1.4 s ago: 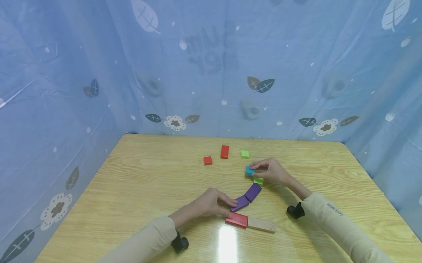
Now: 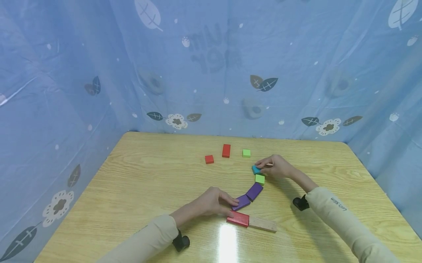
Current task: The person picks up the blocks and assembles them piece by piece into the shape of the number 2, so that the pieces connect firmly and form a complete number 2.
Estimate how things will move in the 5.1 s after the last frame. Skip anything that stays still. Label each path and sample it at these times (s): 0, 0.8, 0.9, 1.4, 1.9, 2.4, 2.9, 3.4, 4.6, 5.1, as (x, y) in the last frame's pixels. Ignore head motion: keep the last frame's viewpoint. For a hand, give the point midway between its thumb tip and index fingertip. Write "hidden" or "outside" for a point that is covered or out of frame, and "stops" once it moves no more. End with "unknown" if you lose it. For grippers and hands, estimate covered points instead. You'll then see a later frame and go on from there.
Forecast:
small lime green block: (247, 153) (247, 153) (247, 153) (247, 153) (247, 153) (245, 152) (249, 143) (258, 137) (248, 149) (247, 156)
right hand: (260, 171) (260, 167) (261, 161) (255, 134) (248, 147) (245, 153) (250, 144) (258, 139) (249, 151) (249, 158)

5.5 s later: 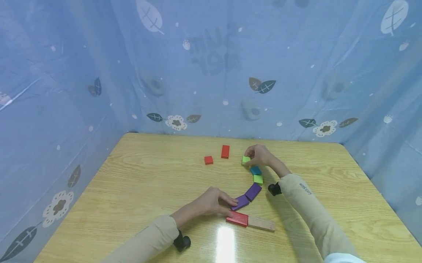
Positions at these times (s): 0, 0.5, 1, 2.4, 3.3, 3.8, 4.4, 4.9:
long red rectangular block: (226, 151) (226, 151) (226, 151) (226, 151) (228, 150) (228, 149) (233, 158) (233, 165)
right hand: (247, 162) (247, 164) (247, 163) (236, 146) (231, 151) (231, 152) (235, 161) (236, 166)

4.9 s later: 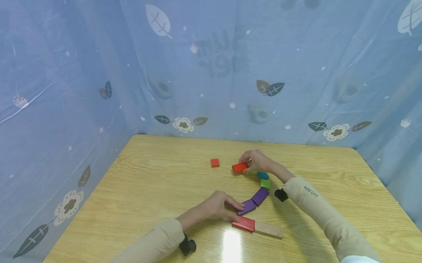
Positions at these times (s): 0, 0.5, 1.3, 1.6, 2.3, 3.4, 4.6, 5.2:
right hand: (243, 170) (243, 171) (244, 171) (247, 157) (232, 141) (240, 140) (271, 161) (272, 182)

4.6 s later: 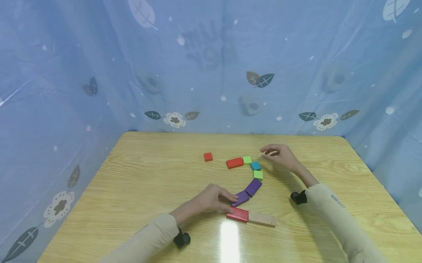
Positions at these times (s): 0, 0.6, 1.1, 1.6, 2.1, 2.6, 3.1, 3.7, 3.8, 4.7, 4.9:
small red square block: (208, 157) (208, 157) (208, 157) (208, 157) (208, 157) (208, 157) (208, 157) (210, 153) (211, 153) (222, 172) (223, 172)
left hand: (237, 209) (237, 209) (237, 209) (237, 209) (238, 204) (222, 153) (210, 157) (211, 159) (212, 158) (224, 178) (224, 178)
right hand: (263, 153) (264, 174) (262, 209) (258, 223) stops

